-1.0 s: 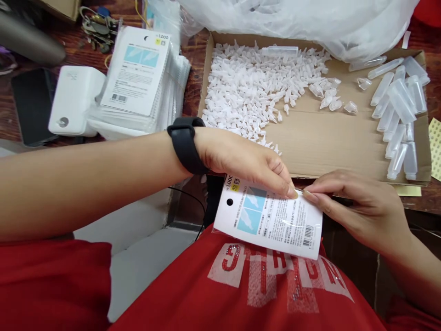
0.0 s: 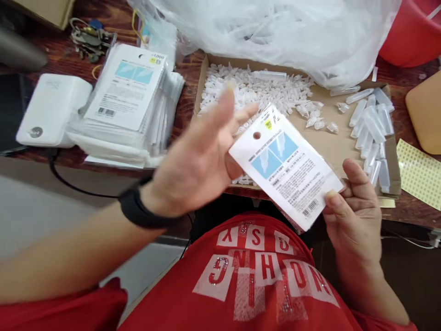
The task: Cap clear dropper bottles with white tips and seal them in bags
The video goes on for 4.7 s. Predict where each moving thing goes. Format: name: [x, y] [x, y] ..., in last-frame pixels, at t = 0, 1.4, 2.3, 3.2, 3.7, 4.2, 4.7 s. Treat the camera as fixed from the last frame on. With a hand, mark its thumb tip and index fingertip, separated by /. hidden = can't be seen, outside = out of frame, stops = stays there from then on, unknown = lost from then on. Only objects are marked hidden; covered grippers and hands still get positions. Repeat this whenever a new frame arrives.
clear bag with printed card: [286, 166] [269, 174] [260, 168] [265, 171] [265, 168] [269, 170] [267, 179]
right hand: [328, 192]/[346, 163] [295, 197]/[299, 194] [290, 213]/[301, 191] unknown

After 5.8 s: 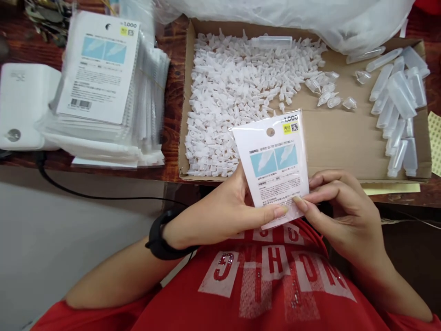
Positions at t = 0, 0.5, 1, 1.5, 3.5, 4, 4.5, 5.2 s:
clear bag with printed card: [273, 168] [278, 161] [275, 158] [276, 166] [294, 226] [293, 220] [302, 211] [322, 138]
left hand: [292, 217]/[289, 168] [296, 221]/[288, 181] [290, 210]/[287, 187] [290, 219]/[288, 194] [310, 217]/[285, 225] unknown
right hand: [300, 200]/[306, 204] [307, 193]/[313, 199] [336, 189]/[328, 176] [314, 211]/[316, 218] [334, 237]/[330, 243] [330, 223]/[320, 221] [338, 212]/[333, 215] [377, 174]/[369, 177]

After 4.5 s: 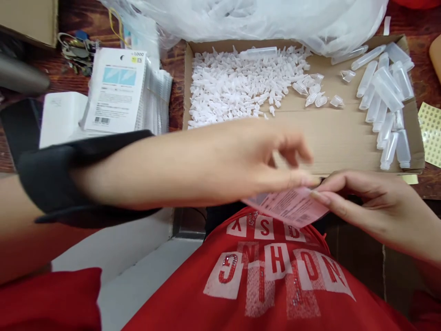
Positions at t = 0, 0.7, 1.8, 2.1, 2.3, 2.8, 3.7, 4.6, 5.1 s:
clear bag with printed card: [286, 202] [297, 134] hidden hidden hidden hidden hidden hidden hidden
clear dropper bottle: [258, 54] [258, 54] [258, 54] [254, 58] [252, 60] [244, 69] [249, 140] [278, 152] [271, 144]
small cap with white tip: hidden hidden hidden hidden hidden hidden [303, 119] [319, 119] [303, 135]
left hand: [303, 166]/[297, 149] [301, 207]/[301, 219] [288, 238]/[297, 216] [257, 51]/[257, 58] [269, 54]/[260, 43] [261, 65]/[255, 63] [257, 132]/[258, 130] [286, 154]/[294, 150] [295, 148]/[279, 162]
right hand: [315, 201]/[315, 206] [348, 163]/[344, 167] unknown

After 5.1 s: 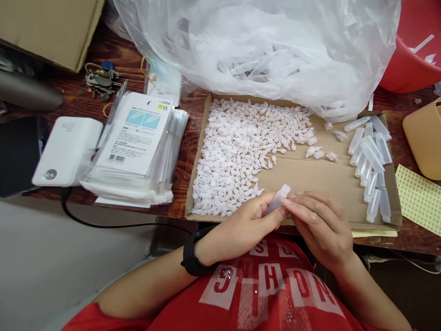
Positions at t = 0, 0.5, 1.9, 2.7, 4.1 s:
clear dropper bottle: [278, 200] [282, 203] [295, 226] [293, 237] hidden
clear dropper bottle: [356, 141] [356, 141] [356, 141] [356, 141] [381, 117]
small cap with white tip: [307, 198] [294, 208] [306, 225] [305, 235] hidden
left hand: [300, 212]/[284, 220] [302, 213]/[293, 224] [310, 239]/[302, 231] [316, 252]/[308, 265] [370, 131]/[358, 127]
right hand: [293, 212]/[283, 198] [298, 213]/[289, 201] [309, 225]/[310, 231] [306, 238]/[303, 233] [318, 188]/[313, 181]

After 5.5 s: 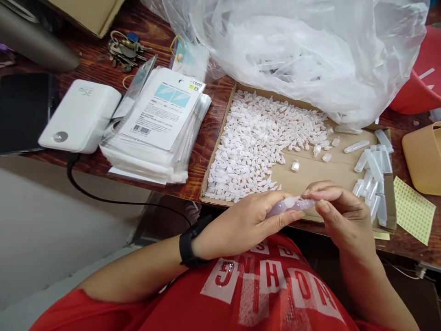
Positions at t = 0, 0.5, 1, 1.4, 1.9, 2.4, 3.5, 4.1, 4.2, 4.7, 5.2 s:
clear dropper bottle: [278, 209] hidden hidden hidden hidden hidden [281, 203] [285, 216] [280, 214] [284, 221] [286, 217]
clear dropper bottle: [293, 205] [292, 212] [277, 202] [283, 218] [289, 222] [290, 225] [297, 205] [300, 218] [300, 216] [302, 224] [301, 220]
small cap with white tip: [290, 202] hidden hidden hidden hidden hidden [293, 198] [301, 213] [296, 212] [300, 218] [301, 216]
small cap with white tip: [295, 166] [295, 166] [307, 171] [293, 215] [301, 222] [298, 224] [326, 196] [313, 218] [314, 217] [314, 225] [311, 219]
left hand: [304, 214]/[297, 215] [296, 221]/[301, 209] [298, 210]/[269, 217] [299, 238]/[278, 226] [294, 234]/[280, 226] [290, 231]/[278, 229] [307, 215]/[291, 217] [299, 224]/[294, 217] [296, 227]/[292, 219] [298, 232]/[292, 225] [299, 228]/[299, 221]
right hand: [313, 205]/[306, 202] [306, 215]/[302, 209] [306, 176]/[299, 163] [299, 222]/[291, 211] [294, 233]/[297, 219] [293, 229]/[296, 223] [328, 201]/[312, 187] [316, 226]/[306, 208] [311, 230]/[309, 212] [306, 232]/[309, 225] [307, 216]/[314, 231]

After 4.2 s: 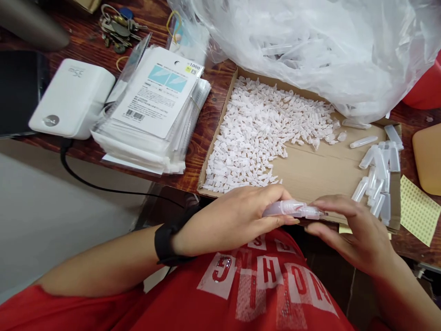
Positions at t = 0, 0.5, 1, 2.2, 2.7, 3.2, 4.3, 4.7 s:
clear dropper bottle: [279, 209] [284, 215] [286, 212] [270, 171] [283, 174] [293, 182] [293, 182] hidden
clear dropper bottle: [300, 211] [303, 220] [300, 215] [278, 169] [289, 171] hidden hidden [306, 152]
clear dropper bottle: [364, 142] [364, 142] [364, 142] [364, 142] [364, 142] [343, 129] [329, 151] [313, 165]
small cap with white tip: [296, 207] [300, 214] [301, 211] [255, 156] [282, 176] [303, 192] [303, 192] hidden
small cap with white tip: [316, 213] [316, 222] [312, 216] [262, 152] [301, 167] hidden hidden [315, 134]
left hand: [295, 223]/[292, 215] [297, 228]/[292, 220] [298, 224]/[299, 217] [279, 145]/[293, 166] [296, 185]/[300, 170] [339, 127]/[343, 130] [329, 154]/[328, 157] [326, 145]/[334, 162]
right hand: [312, 226]/[311, 208] [306, 228]/[310, 221] [308, 212]/[314, 227] [274, 195]/[288, 171] [326, 185]/[319, 173] [358, 146]/[348, 136] [348, 144]/[340, 140] [336, 143]/[330, 136]

